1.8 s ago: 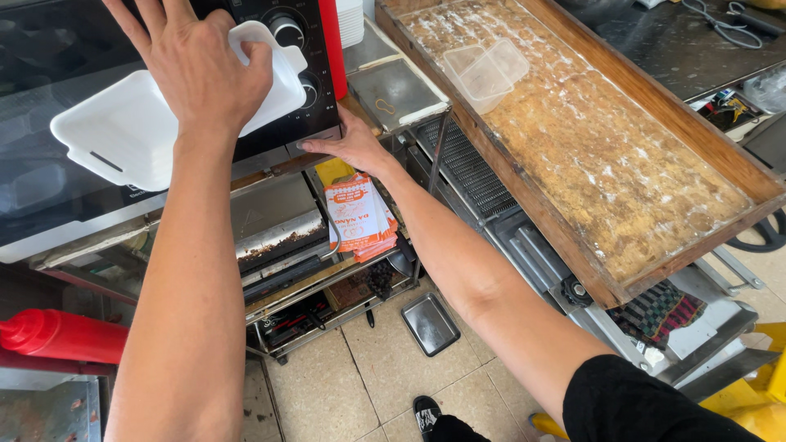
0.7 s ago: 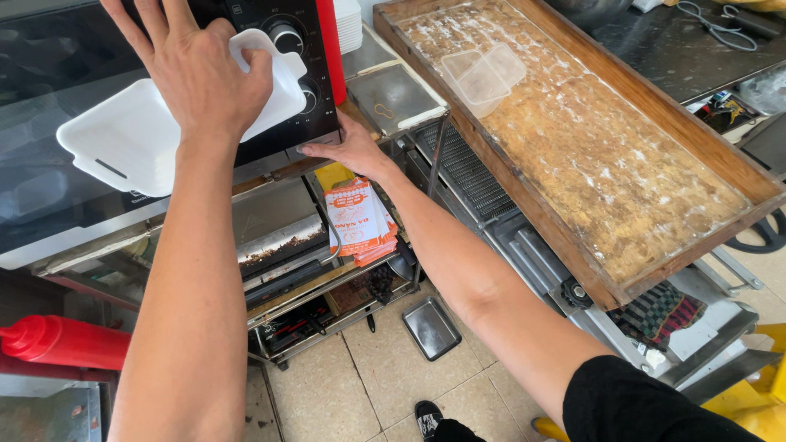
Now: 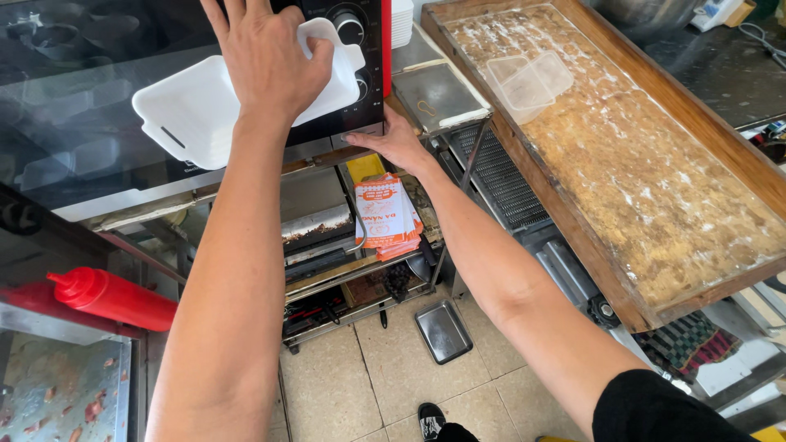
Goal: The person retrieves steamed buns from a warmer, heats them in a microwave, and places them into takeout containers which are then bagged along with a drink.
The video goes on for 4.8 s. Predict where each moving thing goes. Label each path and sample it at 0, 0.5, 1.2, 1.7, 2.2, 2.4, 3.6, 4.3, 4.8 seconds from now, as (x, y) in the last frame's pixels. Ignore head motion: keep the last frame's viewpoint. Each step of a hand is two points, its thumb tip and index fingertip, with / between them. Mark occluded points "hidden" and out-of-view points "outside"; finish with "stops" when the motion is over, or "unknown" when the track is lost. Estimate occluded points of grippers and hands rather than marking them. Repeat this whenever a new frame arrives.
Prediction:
white foam clamshell container: (233, 101) (236, 98) (233, 92) (238, 90) (233, 91) (232, 91) (227, 93) (209, 88) (192, 83)
left hand: (307, 45)/(297, 36) (307, 44)/(300, 39) (307, 37)/(296, 31) (314, 36)/(303, 28) (307, 38)/(299, 27) (306, 37)/(298, 25) (304, 33)/(291, 27) (287, 28)/(275, 22) (278, 35)/(265, 25)
right hand: (349, 141)/(360, 107) (350, 140)/(360, 106) (349, 136)/(359, 103) (353, 134)/(362, 102) (349, 136)/(359, 104) (349, 136)/(358, 103) (346, 135)/(352, 105) (336, 130)/(340, 98) (333, 132)/(339, 104)

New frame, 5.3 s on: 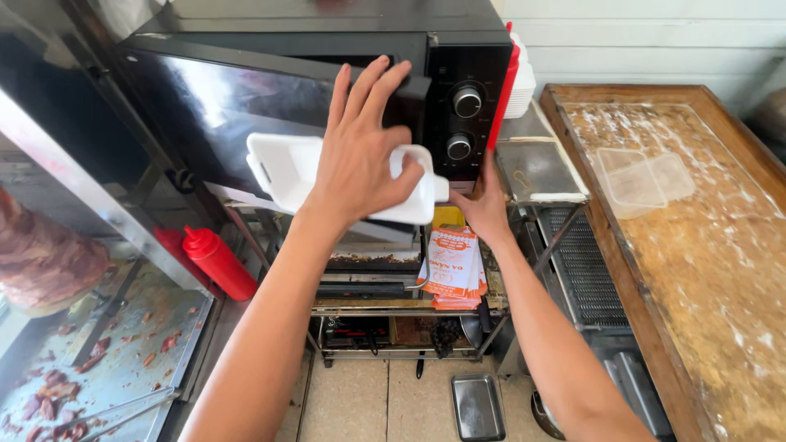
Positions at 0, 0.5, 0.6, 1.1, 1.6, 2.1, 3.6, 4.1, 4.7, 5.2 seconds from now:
white foam clamshell container: (322, 178) (198, 364) (190, 372) (315, 335) outside outside hidden hidden hidden outside
white foam clamshell container: hidden hidden hidden outside outside outside outside outside (301, 351) (259, 386)
white steamed bun: hidden (319, 89) (322, 91) (309, 111) (205, 416) outside hidden hidden hidden hidden
white steamed bun: hidden (272, 90) (272, 90) (272, 90) (272, 90) (272, 90) (272, 90) (272, 90) (341, 104) outside
black microwave door: (270, 129) (28, 316) stops
left hand: (407, 162)/(395, 157) (152, 335)/(164, 327) (135, 352)/(135, 336) (262, 309)/(258, 282) (146, 439)/(168, 405) outside outside (274, 389)/(258, 345) (270, 323)/(258, 286) (222, 337)/(235, 312)
right hand: (449, 181)/(480, 152) (307, 109)/(339, 61) (304, 113)/(345, 53) (295, 130)/(338, 64) outside/(182, 356) outside outside (349, 168)/(361, 145) (358, 114)/(377, 73) (270, 380)/(243, 314)

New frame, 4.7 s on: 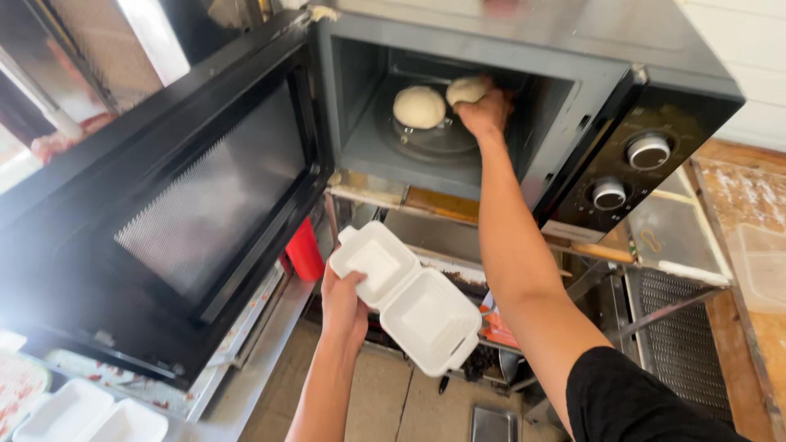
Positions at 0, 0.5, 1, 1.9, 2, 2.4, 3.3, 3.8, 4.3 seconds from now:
white foam clamshell container: (404, 295) (389, 303) (181, 420) outside outside outside hidden hidden outside
white foam clamshell container: (96, 417) (96, 417) (96, 417) (96, 417) (96, 417) (96, 417) (350, 270) (383, 253) (391, 252)
white steamed bun: (468, 91) (361, 280) (176, 417) hidden hidden hidden hidden hidden hidden
white steamed bun: (419, 107) (419, 107) (419, 107) (419, 107) (419, 107) (419, 107) (419, 107) (388, 71) (336, 213)
left hand: (362, 273)/(351, 241) (326, 274)/(334, 257) outside/(114, 419) outside outside outside (313, 295)/(312, 278) (338, 236)/(338, 222) (324, 221)/(343, 216)
right hand: (453, 107)/(478, 73) (366, 317)/(356, 255) (252, 380)/(220, 359) outside/(99, 432) outside/(139, 409) (144, 406)/(175, 401) (401, 186)/(410, 190) (374, 92)/(420, 49) (357, 260)/(365, 168)

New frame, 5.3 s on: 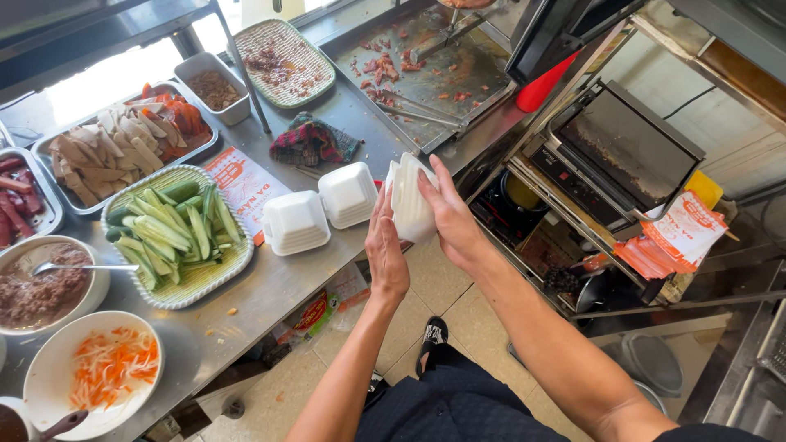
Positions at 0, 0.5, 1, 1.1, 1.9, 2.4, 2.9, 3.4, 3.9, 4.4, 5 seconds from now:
white foam clamshell container: (411, 196) (366, 209) (313, 208) (317, 206) (311, 199) (306, 195) stops
black microwave door: (565, 31) (565, 31) outside outside outside hidden hidden hidden hidden hidden hidden
translucent white plastic bag: hidden hidden hidden hidden hidden hidden hidden hidden outside outside (190, 169)
left hand: (385, 216)/(390, 184) (369, 219)/(347, 199) (296, 205)/(268, 203) (296, 203)/(273, 200) outside (734, 72)/(730, 32) (243, 143)/(238, 126) outside outside outside (4, 203)/(117, 190)
right hand: (426, 177)/(430, 159) (429, 153)/(463, 126) (595, 33)/outside (679, 43)/outside outside unknown

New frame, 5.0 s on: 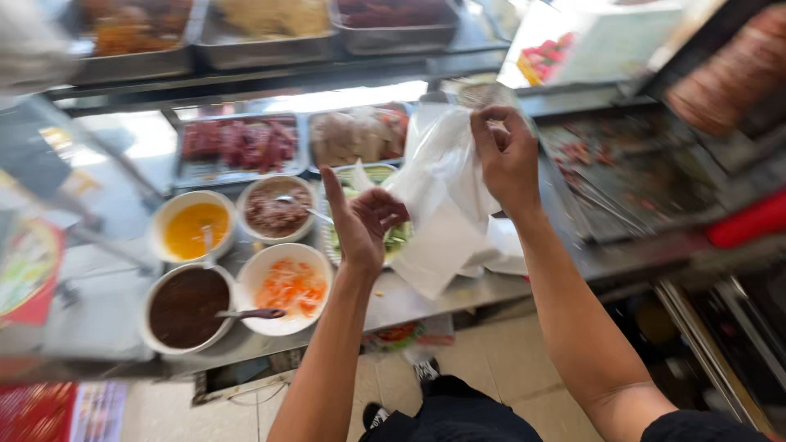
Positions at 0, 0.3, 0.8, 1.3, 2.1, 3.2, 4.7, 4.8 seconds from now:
translucent white plastic bag: (438, 196) (533, 213) (567, 205) (515, 232) (409, 335) (525, 282) (475, 279) (475, 285)
translucent white plastic bag: hidden hidden hidden hidden (469, 186) (465, 149) stops
left hand: (333, 173)/(386, 190) (498, 194)/(476, 236) (538, 207)/(539, 214) (476, 253)/(474, 256) (400, 332)/(385, 326) (521, 292)/(491, 255) (421, 338)/(418, 343) (410, 343)/(410, 347)
right hand: (472, 120)/(474, 124) (572, 169)/(574, 169) (582, 175)/(576, 173) (531, 201)/(521, 201) (479, 155)/(481, 155) (516, 255)/(503, 246) (532, 226)/(536, 222) (535, 226)/(540, 221)

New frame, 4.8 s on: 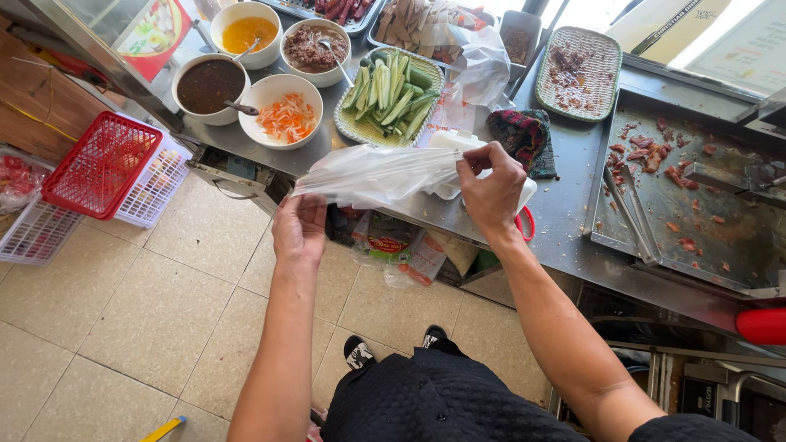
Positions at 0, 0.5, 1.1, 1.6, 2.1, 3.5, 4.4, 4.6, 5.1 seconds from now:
white foam clamshell container: (523, 192) (523, 192) (523, 192) (510, 205) (412, 205) (407, 234) hidden hidden hidden
white foam clamshell container: (430, 198) (430, 198) (430, 198) (430, 198) hidden (434, 174) hidden hidden hidden
white foam clamshell container: (452, 147) (452, 147) (452, 147) (452, 147) (452, 147) (397, 221) hidden hidden hidden
translucent white plastic bag: (378, 176) (367, 187) (394, 178) (367, 203) (385, 196) (395, 221) (184, 253) (55, 278) outside
left hand: (302, 188)/(300, 190) (319, 171)/(320, 177) (348, 180)/(334, 189) (359, 151)/(363, 148) (365, 154)/(367, 141) (363, 161)/(344, 175) (145, 237)/(144, 226) outside outside
right hand: (461, 158)/(469, 157) (428, 184)/(443, 142) (481, 178)/(500, 154) (504, 207)/(529, 204) (388, 229)/(403, 178) (435, 164)/(444, 167) (175, 259)/(159, 229) (71, 288)/(48, 256) outside

